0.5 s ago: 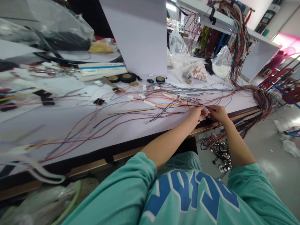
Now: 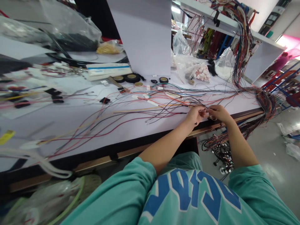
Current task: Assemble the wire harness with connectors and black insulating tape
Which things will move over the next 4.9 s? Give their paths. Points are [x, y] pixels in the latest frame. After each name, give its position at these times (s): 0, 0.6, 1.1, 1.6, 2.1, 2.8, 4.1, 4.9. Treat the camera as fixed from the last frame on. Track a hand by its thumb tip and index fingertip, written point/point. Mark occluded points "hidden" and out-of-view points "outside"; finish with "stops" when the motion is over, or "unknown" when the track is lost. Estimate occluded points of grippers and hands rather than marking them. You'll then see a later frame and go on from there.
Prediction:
long black wire: [157, 112] [153, 116] [156, 116] [189, 101] [177, 96] [174, 92] [155, 107] [107, 117]
left hand: [204, 109]/[203, 108] [205, 112]/[209, 112] [208, 103]/[208, 104] [180, 86]/[178, 91] [142, 72]/[142, 70] [110, 77]/[114, 71] [114, 123]/[112, 124] [51, 123]/[50, 119]
right hand: [206, 110]/[208, 114] [207, 106]/[210, 111] [204, 109]/[205, 112] [212, 113]/[212, 114] [216, 112]/[216, 112] [215, 101]/[217, 103] [179, 84]/[183, 86] [91, 129]/[90, 131]

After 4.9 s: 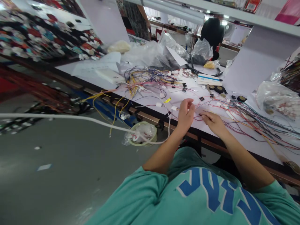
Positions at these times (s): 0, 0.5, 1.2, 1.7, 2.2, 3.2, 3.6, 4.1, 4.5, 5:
white connector with yellow and red wires: [174, 108] [174, 109] [174, 111] [189, 116] [195, 118] [198, 122] [200, 123] [196, 96] [193, 83] [241, 115]
long black wire: [211, 113] [240, 108] [292, 120] [205, 115] [203, 123] [204, 125] [206, 126] [206, 105] [206, 98] hidden
left hand: [193, 105]/[193, 103] [174, 112]/[178, 109] [179, 114]/[182, 110] [190, 121]/[191, 114] [196, 122]/[194, 116] [201, 126]/[198, 120] [203, 128]/[199, 121] [200, 99]/[196, 93] [201, 86]/[201, 90] [229, 122]/[230, 125]
right hand: [201, 116]/[197, 116] [245, 100]/[243, 105] outside [208, 116]/[206, 120] [205, 123]/[206, 130] [205, 124]/[202, 132] [206, 125]/[204, 132] [204, 114]/[201, 115] [206, 109]/[204, 111] [234, 116]/[232, 110]

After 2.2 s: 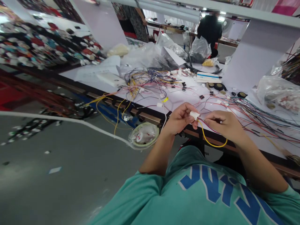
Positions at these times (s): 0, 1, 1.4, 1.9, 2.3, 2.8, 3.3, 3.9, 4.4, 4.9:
black insulating tape roll: [292, 159] [292, 159] [292, 159] [292, 159] [292, 159] [292, 159] [292, 159] [293, 161] outside [284, 145]
white connector with yellow and red wires: [195, 115] [198, 119] [200, 121] [195, 94] [192, 82] [240, 110] [244, 111] [244, 105] [224, 88] [254, 104]
long black wire: [203, 120] [205, 122] [206, 123] [205, 102] [205, 95] hidden hidden hidden hidden hidden
left hand: [196, 119]/[194, 114] [201, 123]/[198, 117] [203, 124]/[199, 118] [199, 96]/[195, 90] [199, 84]/[200, 87] [230, 118]/[230, 121] [236, 120]/[228, 120] [243, 117]/[232, 115] [220, 101]/[217, 100] [245, 112]/[239, 113]
right hand: [206, 120]/[206, 127] [205, 121]/[203, 128] [206, 122]/[205, 129] [204, 111]/[201, 112] [206, 106]/[204, 109] [234, 112]/[231, 106] [235, 109]/[235, 109] [296, 168]/[288, 161] outside [288, 152]/[282, 152]

